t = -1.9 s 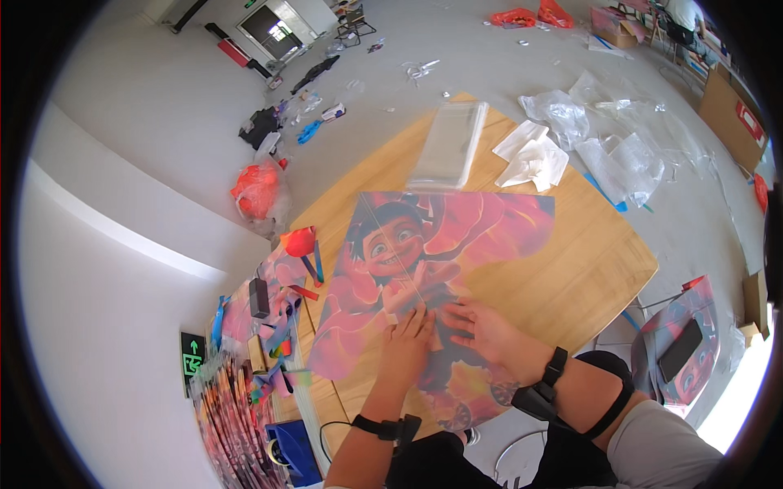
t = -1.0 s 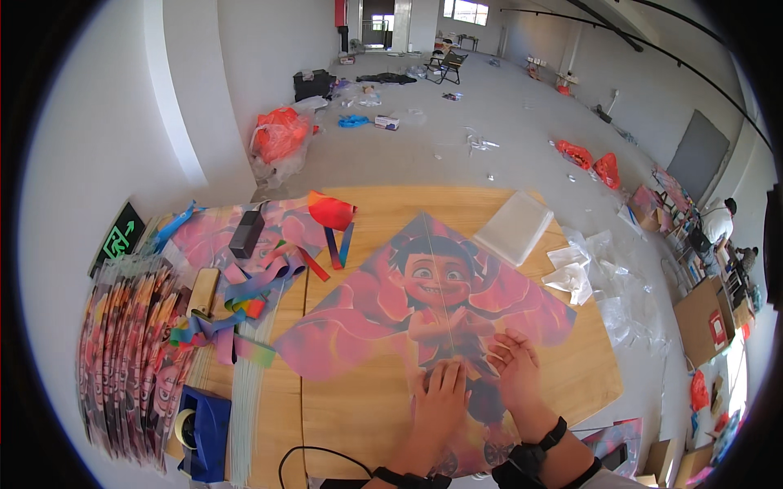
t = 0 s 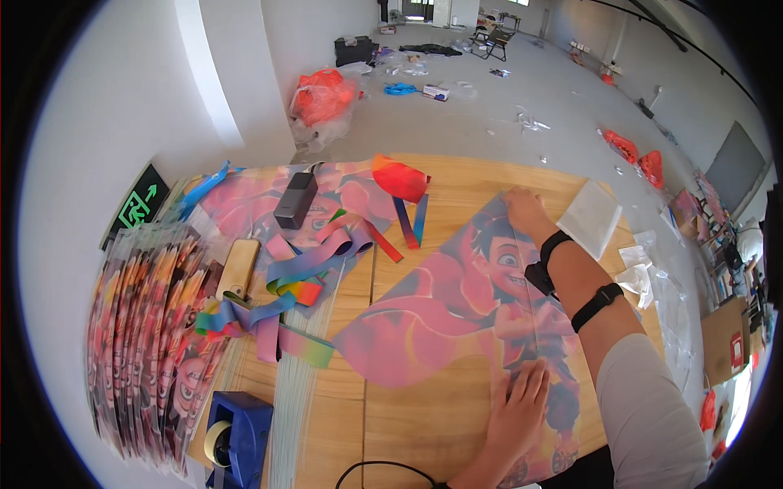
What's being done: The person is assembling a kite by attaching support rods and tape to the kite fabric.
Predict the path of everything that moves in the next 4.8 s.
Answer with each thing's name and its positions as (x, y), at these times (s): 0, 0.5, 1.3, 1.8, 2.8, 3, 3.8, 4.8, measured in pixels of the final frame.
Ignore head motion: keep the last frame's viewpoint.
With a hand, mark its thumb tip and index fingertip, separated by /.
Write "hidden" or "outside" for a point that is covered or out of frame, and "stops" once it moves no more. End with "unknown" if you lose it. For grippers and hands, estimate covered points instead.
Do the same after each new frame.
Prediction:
pink cartoon-print kite: (520, 306) (522, 307) (519, 308) (524, 315) (552, 335) (580, 350) (719, 383) (620, 463)
left hand: (544, 407)/(545, 373) (545, 404)/(542, 380) (539, 408)/(537, 388) (522, 408)/(524, 385) (500, 433)/(512, 419) (519, 428)/(536, 410) unknown
right hand: (511, 204)/(504, 201) (522, 253)/(515, 243) (528, 299)/(525, 281) (534, 366)/(533, 347) (567, 487)/(562, 482) (569, 486)/(565, 482) (571, 485)/(566, 480) (654, 449)/(646, 436)

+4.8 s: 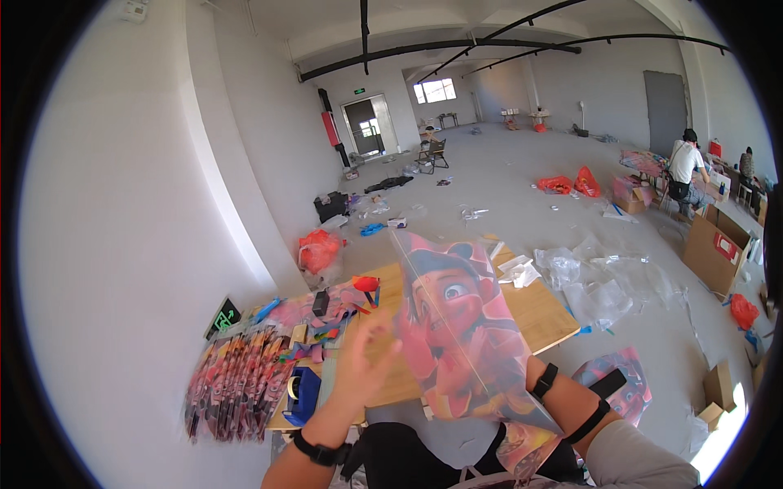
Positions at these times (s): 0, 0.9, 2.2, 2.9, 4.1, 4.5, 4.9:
pink cartoon-print kite: (462, 340) (430, 371) (466, 403) (474, 417) stops
left hand: (399, 351)/(380, 316) (350, 277)/(343, 276) (436, 337)/(427, 334) (410, 332)/(421, 350) (420, 349)/(417, 355) (422, 351)/(415, 353) (422, 358)/(415, 356)
right hand: (486, 329)/(476, 325) (563, 276)/(555, 273) (446, 351)/(450, 350) (443, 374)/(442, 372) (433, 377)/(443, 373) stops

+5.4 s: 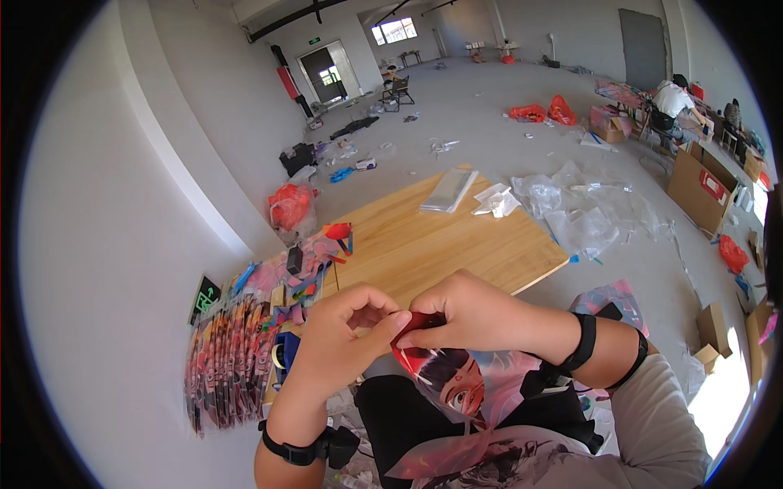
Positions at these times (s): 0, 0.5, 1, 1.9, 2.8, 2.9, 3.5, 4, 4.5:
pink cartoon-print kite: (465, 385) (465, 384) (457, 381) (441, 349) (401, 311) (402, 309) (431, 303) (439, 277) (441, 276)
left hand: (404, 319)/(395, 322) (390, 305)/(384, 314) (376, 302)/(368, 312) (396, 260)/(383, 250) (368, 209)/(363, 211) (367, 212)/(361, 213) (447, 334)/(438, 313) (459, 303)/(446, 283) (394, 343)/(388, 332)
right hand: (409, 344)/(427, 335) (409, 347)/(421, 335) (410, 338)/(415, 331) (469, 273)/(456, 229) (482, 318)/(483, 311) (485, 316)/(487, 310) (515, 257)/(514, 250) (506, 315)/(503, 307) (507, 309)/(504, 308)

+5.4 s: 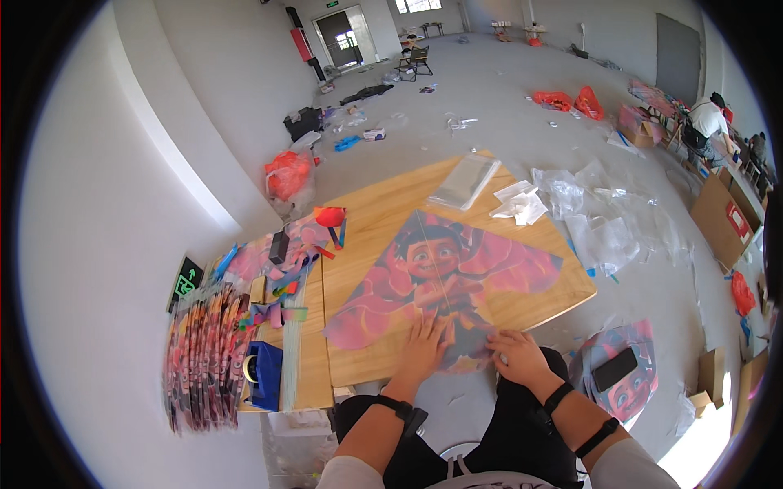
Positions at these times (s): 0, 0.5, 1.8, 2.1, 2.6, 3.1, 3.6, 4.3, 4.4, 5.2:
pink cartoon-print kite: (443, 289) (440, 287) (427, 292) stops
thin white support rod: hidden hidden hidden hidden hidden (291, 359) (387, 389) (457, 311) (466, 297) (447, 275)
left hand: (442, 343)/(438, 318) (456, 329)/(448, 304) (388, 334)/(377, 319) (298, 387)/(290, 384) (296, 388)/(294, 390) (295, 412)/(294, 414) (359, 474)/(360, 473) (435, 411)/(435, 404) (438, 398)/(437, 391) (448, 339)/(438, 316)
right hand: (498, 360)/(491, 347) (503, 350)/(499, 339) (514, 336)/(510, 331) (516, 332)/(510, 329) (515, 340)/(509, 338) (518, 337)/(513, 336) (430, 436)/(414, 425) (464, 375)/(467, 375) (475, 362)/(479, 361) (463, 315)/(468, 310)

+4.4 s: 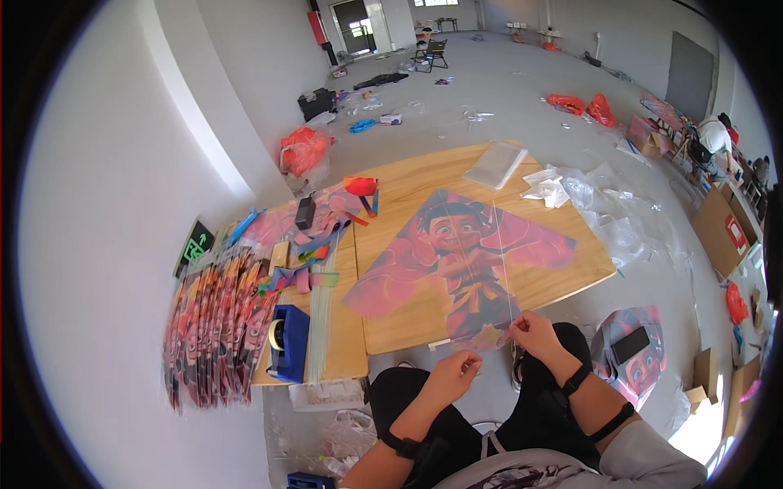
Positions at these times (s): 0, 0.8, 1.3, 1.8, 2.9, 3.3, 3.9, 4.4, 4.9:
thin white support rod: (504, 267) (481, 249) stops
left hand: (480, 363)/(478, 357) (482, 309)/(473, 286) (479, 297)/(474, 278) (482, 295)/(478, 274) (474, 290)/(484, 267) (477, 290)/(485, 268) (484, 292)/(486, 271) (488, 292)/(485, 270) (479, 286)/(479, 267)
right hand: (510, 330)/(513, 330) (496, 287)/(500, 282) (501, 287)/(498, 280) (493, 297)/(489, 276) (496, 308)/(496, 291) (497, 309)/(495, 291) (496, 312)/(492, 289) (496, 313)/(496, 292) (495, 307)/(497, 290)

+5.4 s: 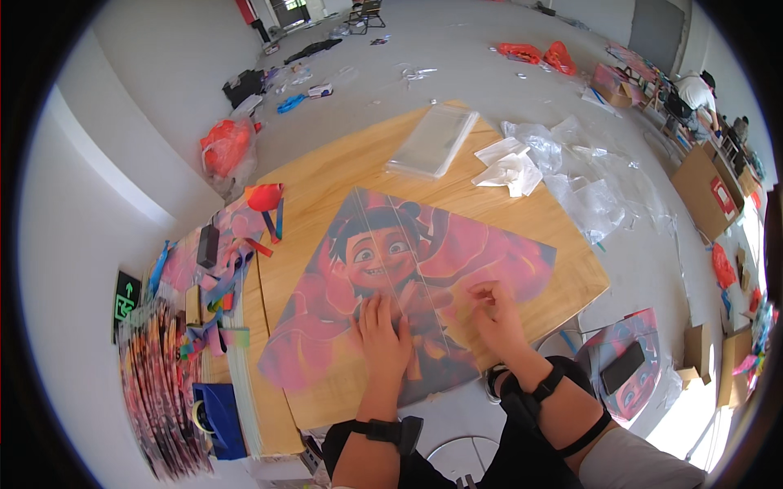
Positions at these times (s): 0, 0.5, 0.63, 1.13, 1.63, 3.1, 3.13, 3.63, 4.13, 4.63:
thin white support rod: (421, 275) (421, 275) (421, 275) (421, 275) (421, 275) (435, 281) (436, 283) (438, 287) (434, 295) (425, 349)
left hand: (401, 321)/(386, 298) (363, 354)/(361, 336) (335, 383)/(331, 367) (277, 469)/(276, 461) (282, 465)/(276, 459) (212, 436)/(224, 438) (216, 440)/(227, 441) (234, 435)/(239, 435) (231, 433)/(228, 433) outside/(249, 488)
right hand: (478, 308)/(477, 290) (460, 314)/(465, 300) (468, 306)/(471, 294) (493, 337)/(489, 328) (503, 333)/(496, 333) (480, 340)/(476, 342) (480, 340)/(476, 341) (482, 341)/(477, 343) (482, 351)/(475, 352) (430, 445)/(426, 436)

